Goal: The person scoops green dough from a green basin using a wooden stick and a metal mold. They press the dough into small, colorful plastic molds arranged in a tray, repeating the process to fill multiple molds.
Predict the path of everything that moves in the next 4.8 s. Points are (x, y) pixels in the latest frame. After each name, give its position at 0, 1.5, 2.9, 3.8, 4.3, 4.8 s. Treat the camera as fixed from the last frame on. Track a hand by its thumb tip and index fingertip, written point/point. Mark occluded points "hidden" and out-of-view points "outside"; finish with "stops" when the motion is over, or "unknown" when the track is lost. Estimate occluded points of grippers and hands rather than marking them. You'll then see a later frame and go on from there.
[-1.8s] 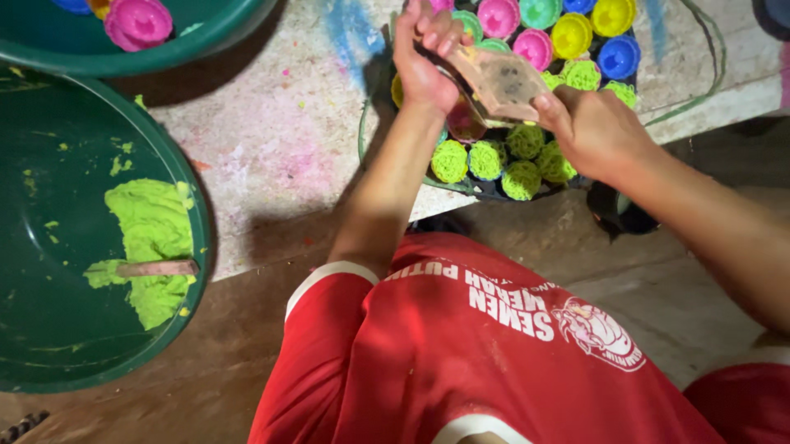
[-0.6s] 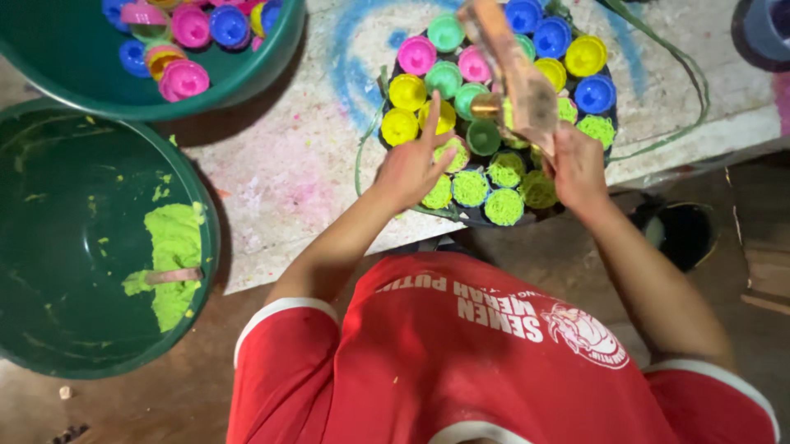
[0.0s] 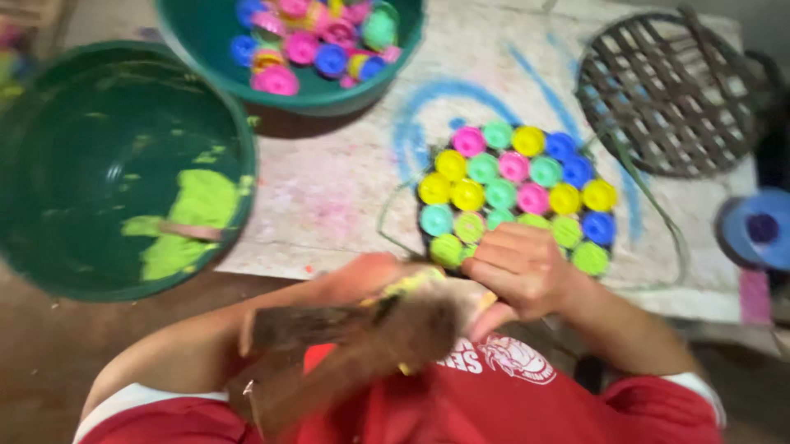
wooden hand dough press with metal nozzle: (401, 321) outside outside outside outside outside
wooden stick: (188, 231) (205, 184) (72, 217) (52, 152) (82, 165) (62, 205)
left hand: (427, 311)/(440, 297) outside outside outside outside outside
right hand: (468, 343)/(476, 267) (143, 207)/(141, 195) outside outside outside outside

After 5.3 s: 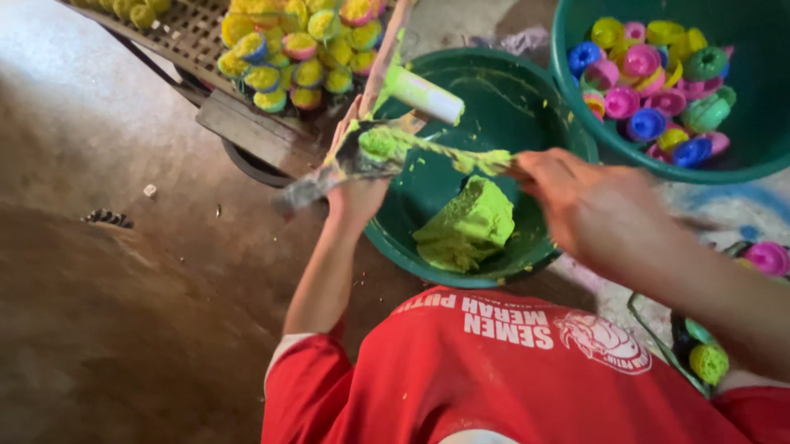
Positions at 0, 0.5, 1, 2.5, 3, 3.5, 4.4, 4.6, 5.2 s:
wooden hand dough press with metal nozzle: (377, 138) (398, 124) (416, 143) (415, 156) (399, 128) (726, 278) outside outside outside
wooden stick: (525, 168) (480, 181) (505, 174) (657, 99) stops
left hand: (405, 146)/(379, 102) (410, 136)/(395, 95) (416, 140)/(381, 74) (417, 128)/(384, 98) (414, 131)/(399, 110) (677, 311)/(705, 282) outside outside (772, 161)/outside
right hand: (527, 189)/(520, 167) (483, 194)/(478, 165) (506, 180)/(486, 162) (442, 167)/(448, 150) (724, 226)/(728, 223) outside outside outside outside

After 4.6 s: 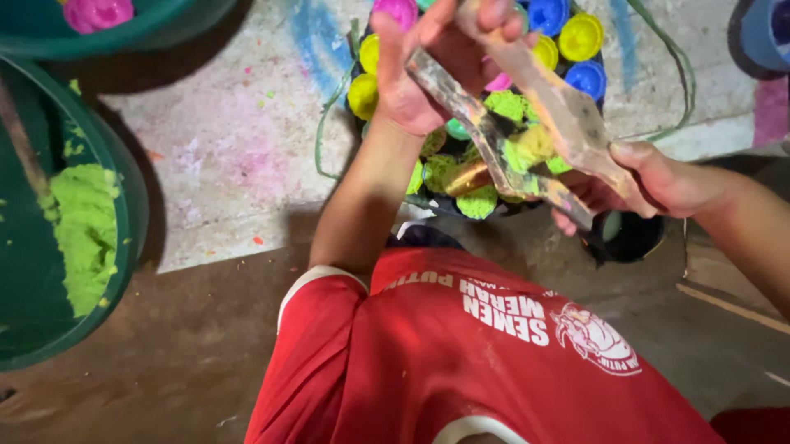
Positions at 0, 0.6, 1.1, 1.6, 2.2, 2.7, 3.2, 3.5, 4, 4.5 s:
wooden hand dough press with metal nozzle: (543, 130) (479, 105) (492, 89) (507, 71) (600, 55) (584, 56) (508, 56) (504, 63) (509, 64) (508, 53)
left hand: (365, 23)/(475, 2) (338, 4)/(370, 19) outside/(383, 4) (421, 84)/(426, 65) (449, 108)/(452, 106) (463, 96)/(463, 78) outside outside outside outside
right hand: (608, 143)/(553, 185) (522, 126)/(514, 165) (530, 112)/(521, 152) (553, 104)/(524, 128) (647, 100)/(573, 92) (626, 101)/(559, 114) (549, 73)/(547, 129) (537, 79)/(546, 123) (541, 82)/(550, 125) (545, 77)/(544, 118)

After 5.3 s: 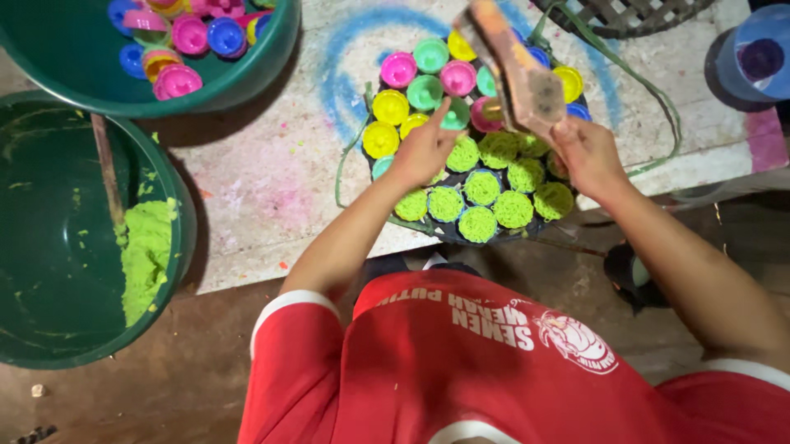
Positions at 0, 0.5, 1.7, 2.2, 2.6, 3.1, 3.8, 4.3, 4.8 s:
wooden hand dough press with metal nozzle: (528, 92) (531, 87) (500, 78) (553, 69) (475, 285) outside outside outside outside
wooden stick: (109, 175) (109, 175) (109, 175) (109, 175) (109, 175) (109, 175) (109, 175) (169, 209) (202, 302)
left hand: (453, 139)/(450, 98) (431, 147)/(449, 114) (427, 56)/(442, 61) (444, 120)/(460, 82) (531, 267)/(567, 221) outside outside outside outside
right hand: (559, 123)/(557, 151) (567, 112)/(550, 149) (536, 92)/(540, 124) (592, 104)/(557, 129) (524, 324)/(543, 257) outside outside (118, 268)/(117, 252) (177, 353)/(138, 351)

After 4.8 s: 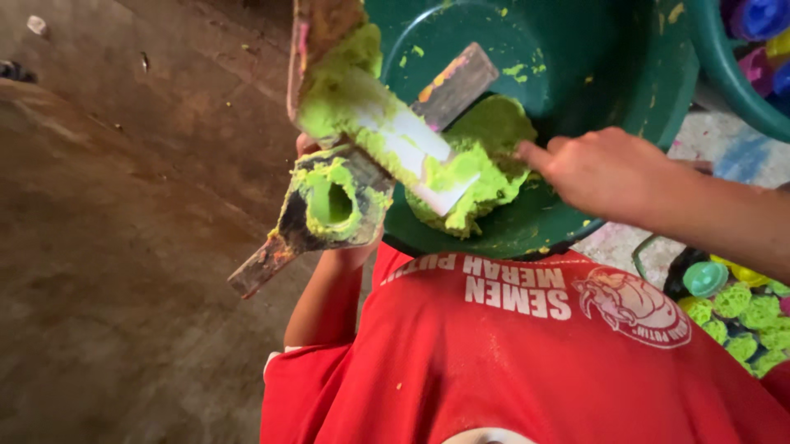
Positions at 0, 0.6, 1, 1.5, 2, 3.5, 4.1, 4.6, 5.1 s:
wooden hand dough press with metal nozzle: (336, 179) (413, 139) (442, 149) (424, 139) (390, 94) (430, 104) (372, 33) (357, 53) (349, 57)
wooden stick: (525, 157) (613, 170) (624, 164) (629, 168) (558, 125) (593, 152) (475, 152) (564, 80) (569, 76)
left hand: (387, 149)/(335, 109) (421, 142)/(412, 90) (459, 168)/(462, 105) (440, 155)/(447, 94) (420, 103)/(404, 40) (449, 121)/(449, 59) (401, 60)/outside (383, 70)/(377, 21) (367, 118)/(369, 94)
right hand: (568, 175)/(520, 147) (621, 180)/(578, 170) (525, 200)/(516, 180) (545, 190)/(532, 173) (600, 181)/(581, 146) (521, 153)/(521, 143) (487, 168)/(473, 132) (564, 109)/(558, 65) (592, 102)/(581, 66)

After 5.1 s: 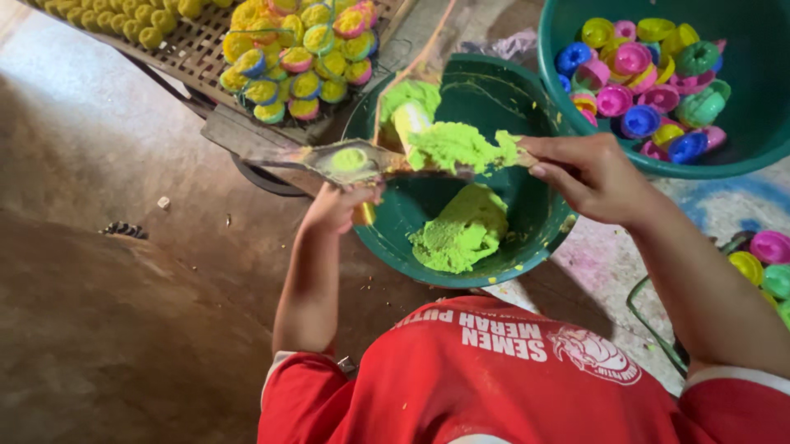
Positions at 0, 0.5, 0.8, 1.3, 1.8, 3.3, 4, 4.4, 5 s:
wooden hand dough press with metal nozzle: (358, 150) (317, 164) (541, 219) (705, 342) outside outside outside outside outside
wooden stick: (525, 154) (492, 195) (469, 170) stops
left hand: (372, 194)/(374, 176) (349, 200)/(345, 171) (497, 285)/(523, 262) (687, 367)/(696, 359) outside outside (764, 281)/outside outside outside
right hand: (541, 171)/(527, 146) (499, 209)/(488, 178) (687, 162)/(619, 84) (764, 378)/(781, 335) outside outside outside outside outside

